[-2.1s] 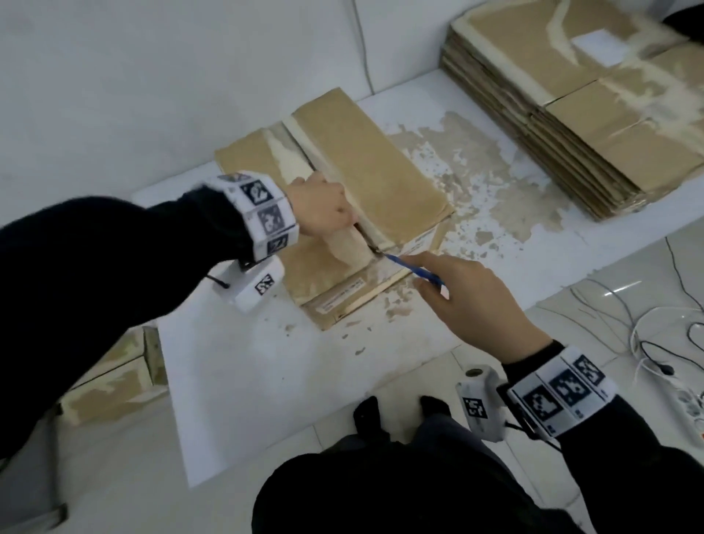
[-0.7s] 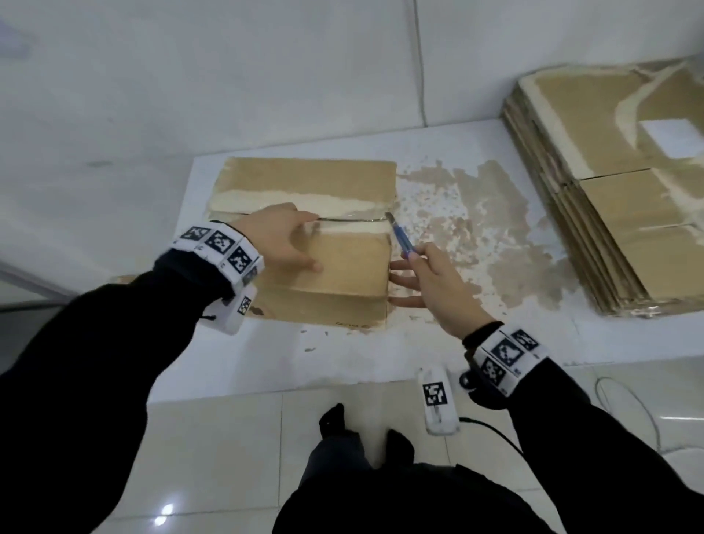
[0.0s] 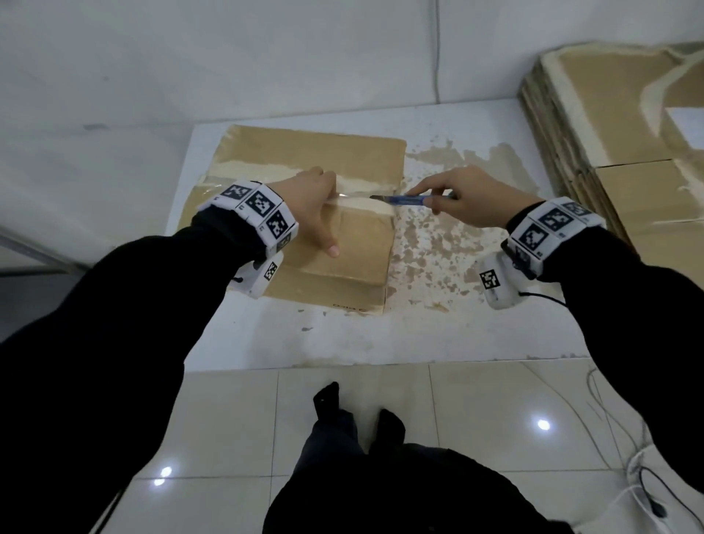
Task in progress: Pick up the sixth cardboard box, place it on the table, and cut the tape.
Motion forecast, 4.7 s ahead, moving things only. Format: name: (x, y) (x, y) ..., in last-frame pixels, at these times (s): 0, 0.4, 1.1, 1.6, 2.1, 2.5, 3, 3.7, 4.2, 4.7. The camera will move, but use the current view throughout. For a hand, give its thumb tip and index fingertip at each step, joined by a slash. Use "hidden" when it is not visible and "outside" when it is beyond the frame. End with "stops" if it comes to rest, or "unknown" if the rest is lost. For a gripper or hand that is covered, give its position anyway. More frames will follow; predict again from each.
brown cardboard box with PICO and UN 3481 print: (303, 215) (305, 213) (321, 207) (315, 201) (320, 201) (316, 206) (306, 198) (298, 189) (268, 199) (288, 203)
blue utility knife: (405, 199) (404, 214) (446, 236) (430, 233) (463, 189) (475, 236) (486, 285) stops
left hand: (337, 255)/(328, 199) (331, 259)/(327, 201) (330, 238)/(324, 173) (355, 170)/(335, 193) (349, 154)/(341, 180) (306, 167)/(283, 186) (290, 296)/(290, 249) (299, 282)/(293, 257) (281, 267)/(273, 230) (199, 222)/(201, 179)
right hand: (424, 192)/(407, 191) (426, 209)/(411, 212) (471, 237)/(452, 238) (446, 235)/(425, 219) (488, 200)/(480, 193) (444, 236)/(438, 235) (372, 149)/(385, 118) (356, 179)/(383, 193) (311, 171)/(339, 183) (379, 244)/(391, 238)

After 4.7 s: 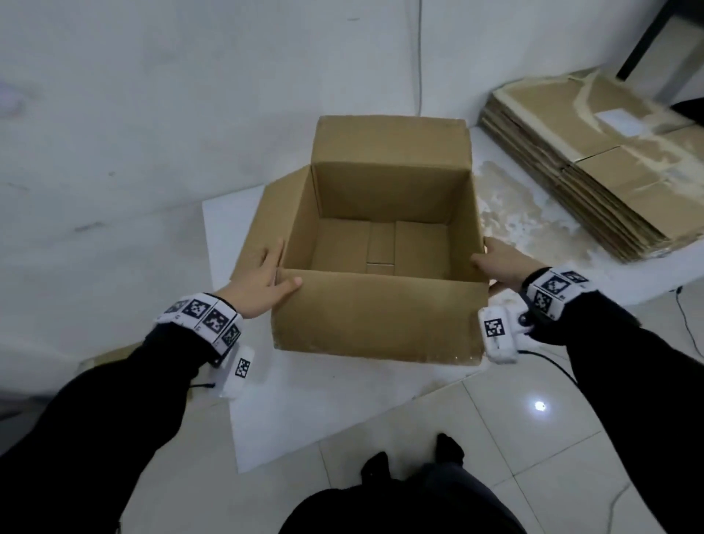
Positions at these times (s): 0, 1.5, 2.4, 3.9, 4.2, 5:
brown cardboard box with PICO and UN 3481 print: (376, 242) (397, 242) (471, 220) (394, 213) (374, 243) (357, 248)
left hand: (301, 280)/(281, 242) (402, 257)/(384, 199) (460, 206)/(404, 183) (432, 236)/(392, 200) (411, 281)/(393, 232) (339, 229)/(331, 217)
right hand: (467, 257)/(467, 251) (519, 212)/(475, 218) (478, 210)/(474, 218) (451, 254)/(450, 249) (445, 274)/(462, 251) (368, 228)/(364, 206)

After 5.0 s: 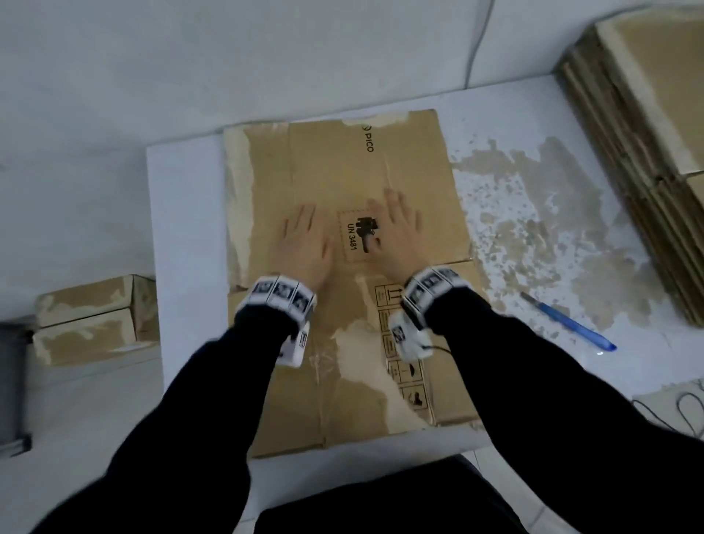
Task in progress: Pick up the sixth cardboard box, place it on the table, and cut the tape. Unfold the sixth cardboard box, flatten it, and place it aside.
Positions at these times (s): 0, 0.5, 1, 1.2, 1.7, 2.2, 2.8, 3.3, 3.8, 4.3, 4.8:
brown cardboard box with PICO and UN 3481 print: (350, 281) (347, 280) (358, 302) (363, 306) (571, 180) outside outside outside stops
left hand: (330, 231)/(323, 206) (336, 226)/(329, 189) (243, 280)/(236, 291) (243, 284)/(235, 290) (486, 159)/(469, 157) outside/(678, 117) outside/(675, 126) (700, 261)/(679, 262) outside outside outside
right hand: (371, 231)/(371, 195) (345, 221)/(345, 191) (465, 259)/(475, 257) (478, 262)/(481, 261) outside outside outside outside (570, 521)/(551, 508) (381, 497)/(386, 489) outside

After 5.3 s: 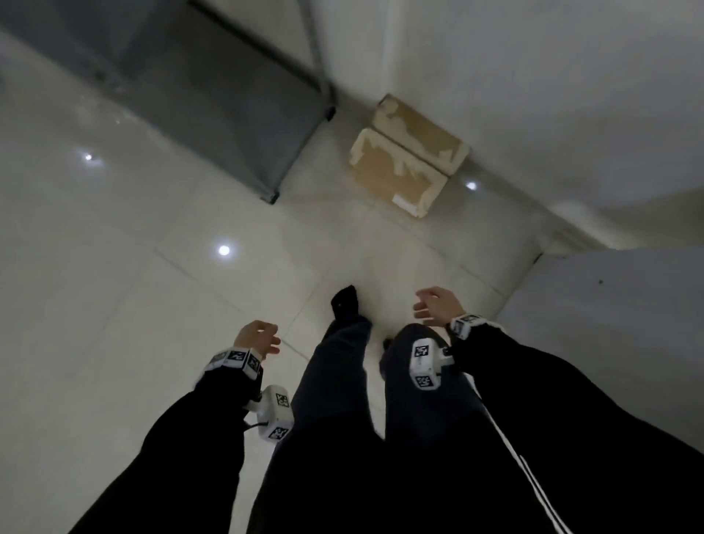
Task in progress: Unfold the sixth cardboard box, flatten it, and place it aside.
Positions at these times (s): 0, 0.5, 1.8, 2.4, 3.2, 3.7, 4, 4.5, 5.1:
brown cardboard box with torn pale patches and white label: (408, 155) (408, 155) outside outside outside outside outside outside outside
left hand: (274, 327)/(275, 330) (379, 132)/(360, 127) outside outside outside outside outside unknown
right hand: (419, 295)/(413, 294) (445, 169)/(466, 182) outside outside outside outside outside outside outside

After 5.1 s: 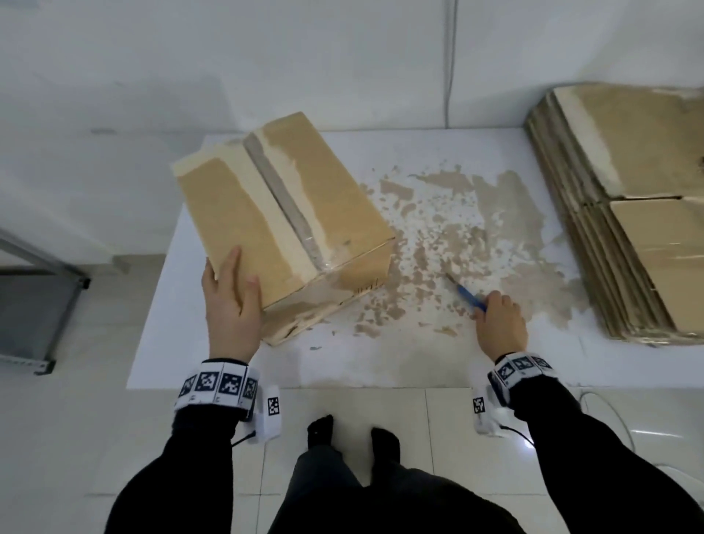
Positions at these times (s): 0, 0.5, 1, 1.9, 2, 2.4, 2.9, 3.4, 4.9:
blue utility knife: (468, 295) (252, 157) (238, 151) (310, 246) (290, 198) (273, 181) (337, 297) (346, 306) (375, 290)
brown cardboard box with torn pale patches and white label: (284, 226) (256, 226) (238, 228) (265, 229) (265, 231) (260, 231) (273, 229) (285, 233) (280, 232)
left hand: (251, 273)/(237, 247) (234, 243)/(218, 215) (233, 239)/(222, 199) (248, 241)/(231, 198) (250, 241)/(231, 198) (253, 243)/(229, 198) (271, 270)/(282, 229) (255, 299)/(308, 250) (309, 272)/(298, 244)
right hand: (479, 310)/(488, 310) (261, 158)/(251, 149) (240, 138)/(243, 151) (319, 241)/(308, 244) (298, 191)/(289, 191) (285, 180)/(278, 180) (350, 306)/(331, 286) (366, 308)/(343, 286) (396, 301)/(382, 275)

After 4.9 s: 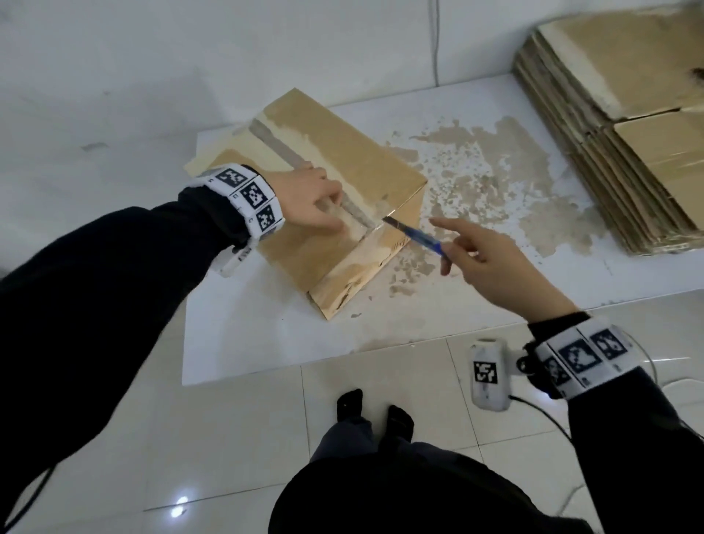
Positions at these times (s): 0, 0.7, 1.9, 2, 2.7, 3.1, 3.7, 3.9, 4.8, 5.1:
blue utility knife: (419, 237) (400, 243) (437, 210) (423, 228) (425, 201) (458, 195) (434, 217) (432, 199) hidden hidden
brown cardboard box with torn pale patches and white label: (313, 200) (317, 190) (318, 197) (311, 203) (312, 203) (318, 201) (323, 189) (321, 188) (318, 205) (308, 227)
left hand: (351, 233)/(330, 212) (356, 189)/(333, 201) (352, 198)/(343, 179) (369, 208)/(354, 190) (370, 197)/(343, 186) (371, 193)/(344, 184) (366, 161)/(345, 180) (359, 175)/(345, 167) (307, 179)/(284, 205) (304, 300)/(295, 248)
right hand: (444, 241)/(423, 221) (419, 255)/(403, 236) (443, 214)/(432, 227) (437, 232)/(423, 241) (442, 194)/(424, 200) (483, 199)/(463, 193) (446, 222)/(432, 213) (455, 222)/(445, 210) (401, 199)/(392, 206) (383, 184)/(381, 139)

